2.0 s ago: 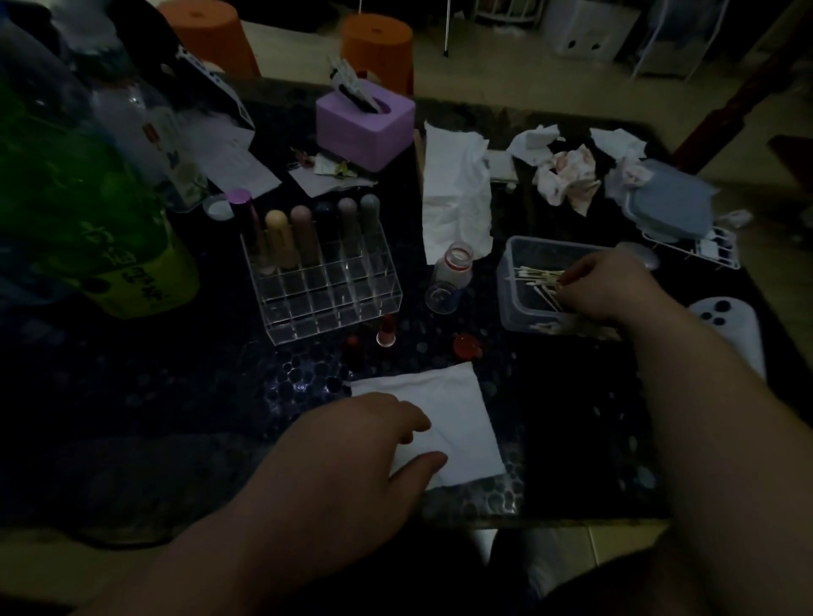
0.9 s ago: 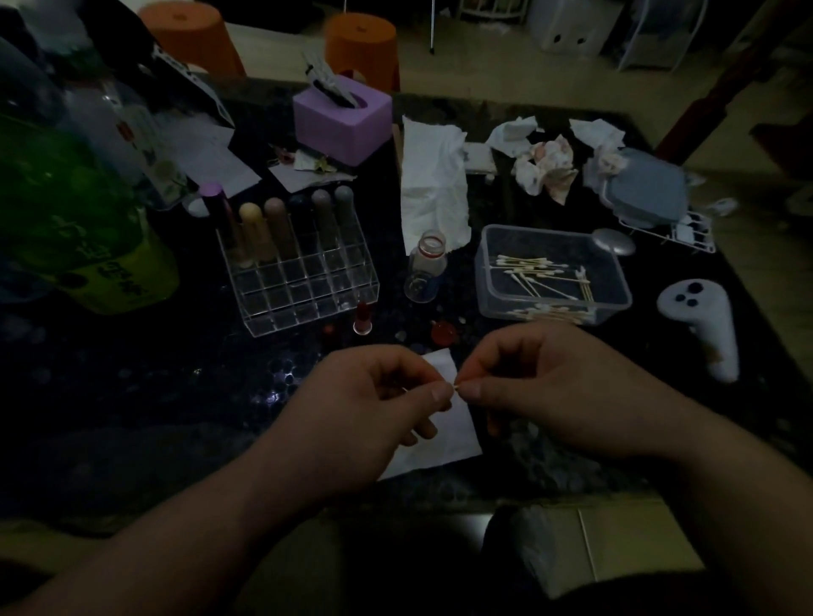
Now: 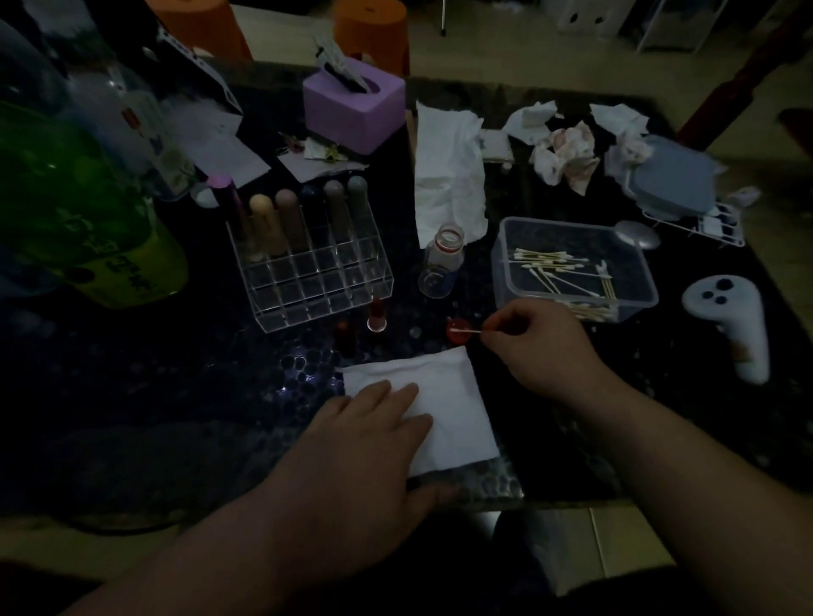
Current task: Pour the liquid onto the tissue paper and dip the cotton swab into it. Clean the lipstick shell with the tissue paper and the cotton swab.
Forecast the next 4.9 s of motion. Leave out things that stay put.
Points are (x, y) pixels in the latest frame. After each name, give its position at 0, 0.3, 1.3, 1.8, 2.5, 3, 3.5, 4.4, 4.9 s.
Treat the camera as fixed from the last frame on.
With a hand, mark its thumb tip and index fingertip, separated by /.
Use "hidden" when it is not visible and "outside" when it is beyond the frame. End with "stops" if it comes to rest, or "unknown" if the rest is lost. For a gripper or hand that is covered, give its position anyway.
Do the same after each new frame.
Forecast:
white tissue sheet: (419, 410) (419, 410) (419, 410) (419, 410) (419, 410) (419, 410) (415, 419) (403, 456) (458, 472)
left hand: (461, 478)/(439, 391) (453, 485)/(436, 398) (447, 483)/(436, 396) (445, 485)/(434, 398) (444, 485)/(434, 397) (359, 387)/(342, 381) (327, 347)/(318, 322) (405, 397)/(409, 340) (334, 350)/(321, 315)
right hand: (483, 330)/(482, 329) (477, 324)/(477, 334) (477, 336)/(483, 340) (476, 338)/(483, 337) (487, 347)/(491, 326) (382, 344)/(394, 314) (391, 364)/(410, 366) (385, 399)/(385, 402) (415, 393)/(428, 414)

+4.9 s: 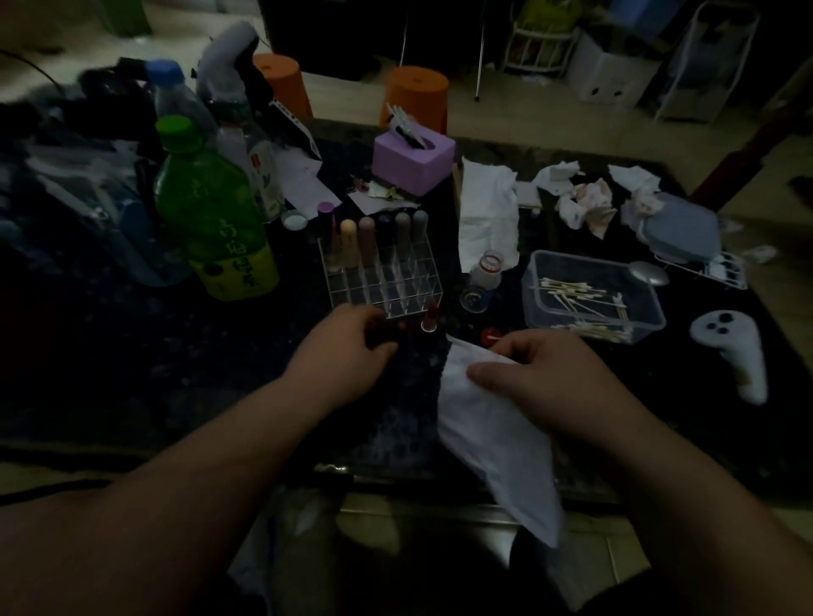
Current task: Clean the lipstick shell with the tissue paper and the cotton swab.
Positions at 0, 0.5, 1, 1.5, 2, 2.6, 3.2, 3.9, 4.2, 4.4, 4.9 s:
white tissue sheet: (498, 436) (507, 457) (480, 398) (469, 397) (469, 394) (446, 405) (437, 394) (449, 399) (464, 368) (448, 378) (450, 392)
dark red lipstick cap: (399, 333) (398, 316) (425, 319) (434, 318) (432, 320) (434, 321) (422, 329) (440, 337) (448, 338) (443, 327) (438, 330)
left hand: (397, 341)/(386, 314) (414, 312)/(407, 299) (419, 295)/(440, 313) (434, 298)/(445, 316) (430, 297)/(443, 321) (435, 304)/(444, 326) (428, 306)/(428, 331) (455, 362)/(448, 313) (446, 306)/(455, 386) (444, 318)/(453, 351) (452, 348)/(452, 319)
right hand: (470, 365)/(480, 382) (499, 373)/(505, 397) (459, 316)/(469, 352) (453, 331)/(462, 339) (464, 337)/(462, 335) (457, 340)/(451, 323) (436, 347)/(434, 306) (455, 345)/(476, 299) (463, 344)/(474, 296) (451, 346)/(464, 300) (456, 346)/(472, 290)

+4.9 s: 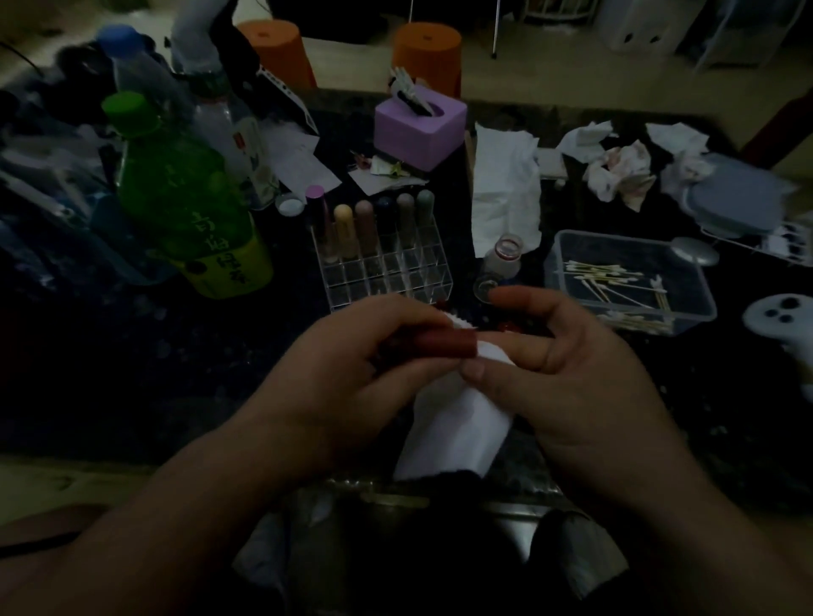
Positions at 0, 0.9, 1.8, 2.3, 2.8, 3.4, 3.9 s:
white tissue sheet: (457, 413) (445, 457) (444, 478) (460, 463) (474, 449) (470, 449) (467, 452)
dark red lipstick cap: (441, 343) (420, 356) (422, 384) (409, 336) (411, 355) (409, 365) (408, 363)
left hand: (457, 367)/(458, 329) (429, 377)/(435, 374) (440, 394)/(452, 383) (424, 367)/(441, 306) (419, 385)/(437, 333) (415, 393)/(437, 346) (416, 391)/(430, 349)
right hand: (463, 365)/(482, 293) (440, 393)/(420, 338) (440, 413)/(402, 386) unknown

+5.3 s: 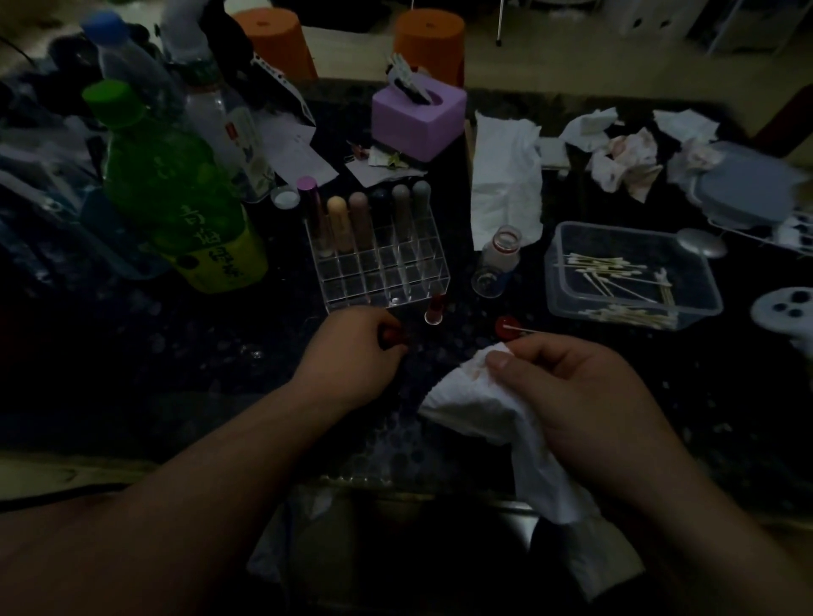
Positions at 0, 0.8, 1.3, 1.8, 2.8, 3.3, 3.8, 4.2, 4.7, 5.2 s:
white tissue sheet: (506, 423) (504, 422) (513, 422) (520, 419) (518, 421) (536, 384) (492, 471) (502, 501) (490, 523) (505, 521)
dark red lipstick cap: (393, 335) (390, 327) (415, 314) (413, 314) hidden hidden (393, 326) stops
red lipstick with pink and silver tube: (433, 312) (433, 312) (433, 312) (433, 312) (433, 312) (460, 319) (453, 348) (460, 358) (468, 380) (477, 366)
left hand: (406, 341)/(407, 328) (410, 343)/(399, 329) (449, 332)/(419, 308) (420, 326)/(414, 313) (449, 319)/(426, 301) (489, 378)/(475, 360) (471, 401)/(460, 381) (489, 417)/(451, 385) (463, 453)/(473, 421) (472, 422)/(479, 407)
right hand: (489, 352)/(479, 369) (492, 352)/(475, 366) (499, 351)/(486, 369) (504, 349)/(492, 366) (504, 353)/(492, 368) (518, 329)/(504, 333) (488, 361)/(466, 357) (483, 404)/(454, 382) (474, 399)/(451, 399) (459, 400)/(470, 387)

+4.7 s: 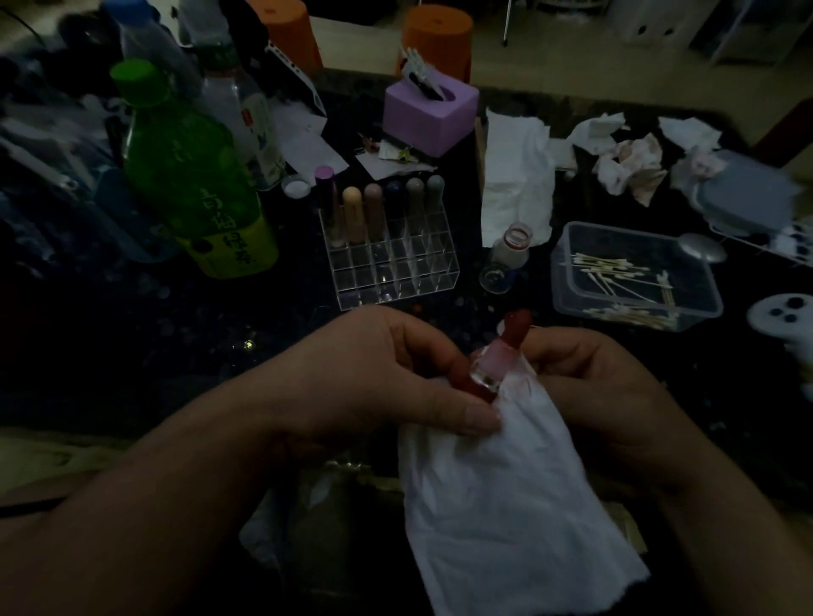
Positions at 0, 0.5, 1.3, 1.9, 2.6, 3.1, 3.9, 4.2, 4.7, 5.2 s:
white tissue sheet: (511, 502) (527, 500) (508, 434) (529, 498) (517, 470) (490, 481) (519, 475) (509, 472) (511, 460) (504, 454)
red lipstick with pink and silver tube: (492, 366) (500, 353) (477, 337) (489, 368) (506, 363) (503, 352) (505, 357) (502, 360) (508, 354) (504, 344)
left hand: (487, 435)/(493, 406) (496, 406)/(499, 393) (482, 377)/(484, 366) (487, 423)/(503, 429) (496, 424)/(478, 413) (490, 393)/(486, 405) (480, 400)/(494, 432) (498, 423)/(474, 385) (489, 408)/(468, 384) (483, 390)/(500, 377)
right hand: (501, 383)/(470, 385) (484, 384)/(493, 373) (494, 356)/(479, 340) (477, 384)/(465, 368) (492, 379)/(495, 359) (506, 378)/(480, 348) (511, 372)/(499, 355) (492, 381)/(497, 358) (509, 367)/(504, 353) (508, 364)/(501, 349)

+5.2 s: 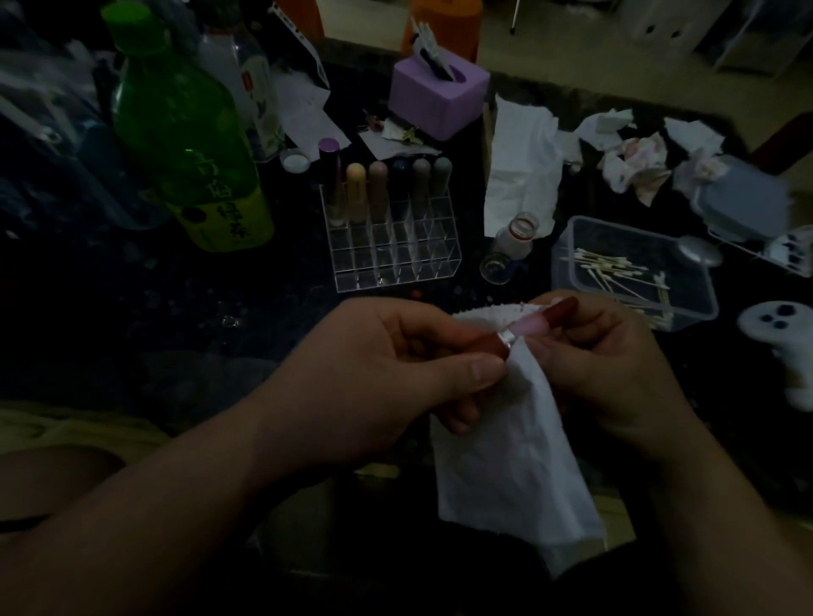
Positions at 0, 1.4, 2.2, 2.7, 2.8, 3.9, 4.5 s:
white tissue sheet: (511, 445) (501, 460) (522, 429) (518, 430) (514, 417) (499, 431) (493, 419)
red lipstick with pink and silver tube: (516, 333) (513, 353) (531, 339) (523, 337) (522, 334) (507, 331) (447, 285)
left hand: (492, 379)/(508, 366) (498, 403)/(492, 391) (502, 342)/(511, 363) (485, 344)/(503, 336) (488, 363)/(496, 329) (509, 374)/(501, 335) (464, 338)/(465, 301)
right hand: (521, 353)/(511, 338) (524, 360)/(508, 338) (554, 347)/(538, 329) (543, 350)/(542, 328) (536, 355)/(543, 327) (506, 341)/(505, 325) (521, 357)/(459, 325)

